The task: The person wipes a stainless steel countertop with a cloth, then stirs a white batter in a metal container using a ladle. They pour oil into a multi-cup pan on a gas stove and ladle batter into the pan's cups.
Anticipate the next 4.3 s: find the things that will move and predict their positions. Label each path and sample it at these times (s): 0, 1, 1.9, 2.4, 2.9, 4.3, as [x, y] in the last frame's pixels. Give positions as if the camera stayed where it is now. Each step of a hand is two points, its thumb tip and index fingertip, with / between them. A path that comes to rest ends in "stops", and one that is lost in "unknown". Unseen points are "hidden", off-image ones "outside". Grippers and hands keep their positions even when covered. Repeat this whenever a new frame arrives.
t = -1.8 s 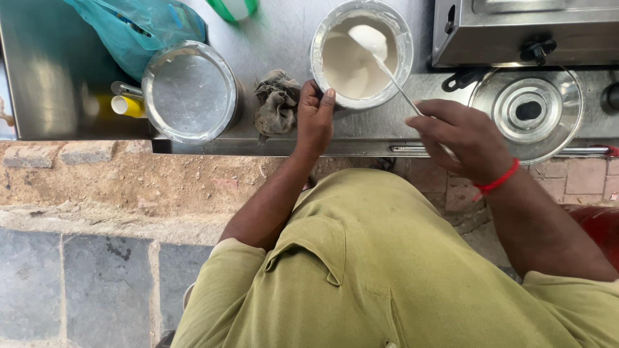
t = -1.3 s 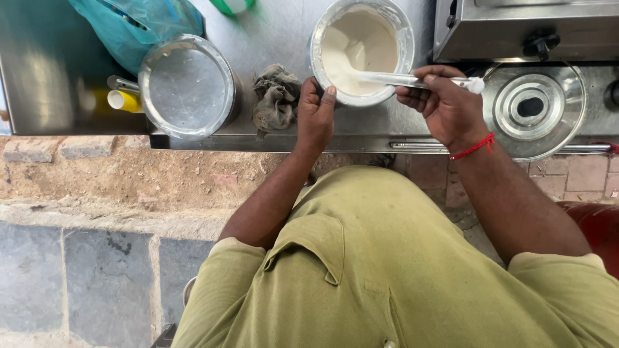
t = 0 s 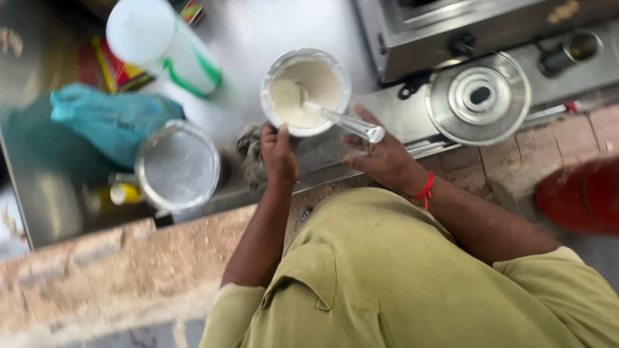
steel batter container: [306, 93] [318, 69] stops
small steel oil cup: [571, 52] [563, 80] [473, 102] [452, 116] [461, 103] outside
small steel spoon: hidden hidden [434, 104] [433, 113] [472, 99] outside
left hand: [285, 127]/[283, 117] [265, 126]/[267, 123] [436, 143]/[432, 100] [436, 141]/[427, 101] [439, 134]/[436, 90] outside
right hand: [351, 161]/[358, 110] [529, 99]/[564, 73] [431, 144]/[446, 90] [432, 113]/[436, 97] [451, 101]/[454, 93] outside

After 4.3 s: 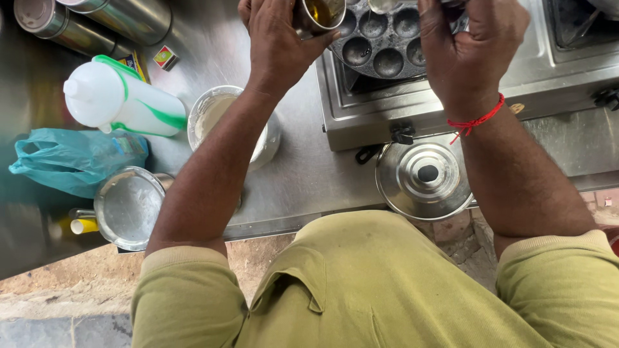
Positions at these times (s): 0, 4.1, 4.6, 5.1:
small steel oil cup: [322, 13] outside outside outside
small steel spoon: [397, 3] hidden hidden outside
left hand: [338, 38]/outside outside outside [372, 11]/outside

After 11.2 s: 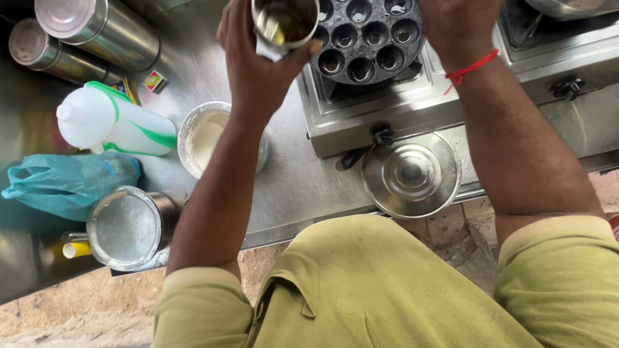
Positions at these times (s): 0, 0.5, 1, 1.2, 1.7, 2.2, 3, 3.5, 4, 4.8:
steel batter container: [219, 141] [219, 141] [219, 141] [219, 141] [219, 141] [219, 141] [219, 141] [219, 141] [225, 145] [226, 163]
long steel ladle: hidden [247, 122] [247, 122] [247, 122] [247, 122] [247, 122] [247, 122] [247, 122] [238, 166] [296, 150]
small steel oil cup: [284, 21] [281, 183] [317, 190] [344, 186] [432, 183] [507, 172] [521, 120] [521, 120] [521, 120] hidden
small steel spoon: hidden hidden [463, 45] [462, 95] [461, 185] [543, 177] hidden hidden hidden hidden
left hand: [320, 52]/outside [311, 200]/[271, 159] [334, 213]/[315, 174] [356, 211]/[344, 171] [434, 207]/[448, 170] [502, 192]/[523, 136] [313, 209]/[303, 195] [197, 132]/[206, 121] [204, 149]/[208, 135] [221, 165]/[234, 163]

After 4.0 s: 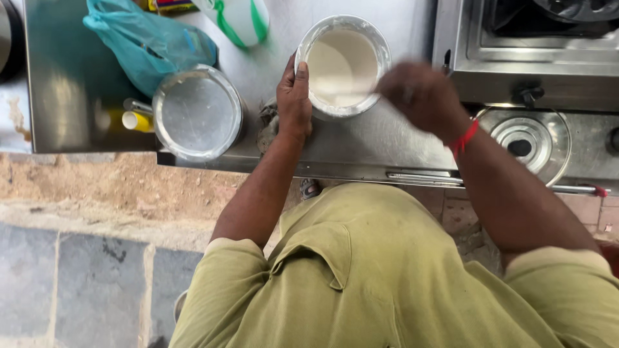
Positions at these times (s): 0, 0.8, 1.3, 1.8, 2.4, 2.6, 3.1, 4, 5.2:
steel batter container: [341, 67] [360, 82] [348, 76] [348, 78] [345, 76] [342, 75] [346, 76] [347, 78] [358, 84]
long steel ladle: [363, 92] [419, 97] [409, 105] [380, 93] [401, 93] [426, 87] [369, 106] [402, 92] [382, 119]
left hand: [303, 66]/[306, 53] [333, 87]/[340, 91] [302, 81]/[313, 71] [304, 85]/[317, 78] [297, 82]/[311, 69] [295, 81]/[310, 70] [301, 84]/[310, 70] [300, 83]/[314, 71] [318, 88]/[329, 89]
right hand: [379, 94]/[378, 91] [449, 80]/[438, 76] [471, 126]/[468, 113] [397, 122]/[388, 114] [468, 86]/[455, 82] [517, 110]/[509, 97] [394, 150]/[378, 146] [471, 88]/[459, 85] [413, 137]/[396, 134]

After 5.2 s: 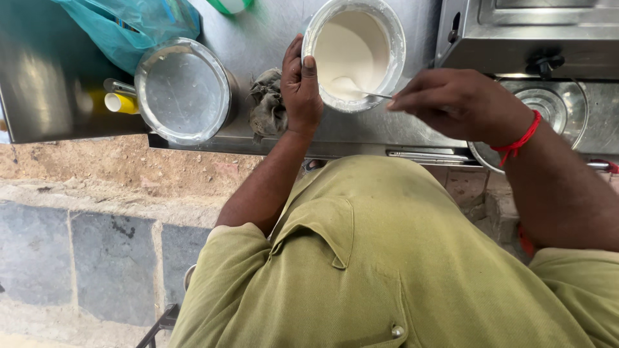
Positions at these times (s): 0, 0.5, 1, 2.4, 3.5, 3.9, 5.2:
steel batter container: [353, 55] [354, 57] [349, 50] [349, 52] [353, 54] [349, 52] [378, 1]
long steel ladle: [379, 95] [401, 70] [414, 68] [410, 67] [410, 74] [428, 64] [497, 4]
left hand: [309, 61]/[322, 62] [314, 64]/[324, 66] [300, 58]/[314, 50] [300, 58]/[314, 51] [308, 61]/[321, 62] [301, 58]/[316, 52] outside
right hand: [415, 113]/[395, 111] [423, 73]/[418, 69] [487, 65]/[483, 56] [485, 65]/[477, 60] [444, 53]/[433, 48] [519, 71]/[520, 56] [612, 24]/[603, 17]

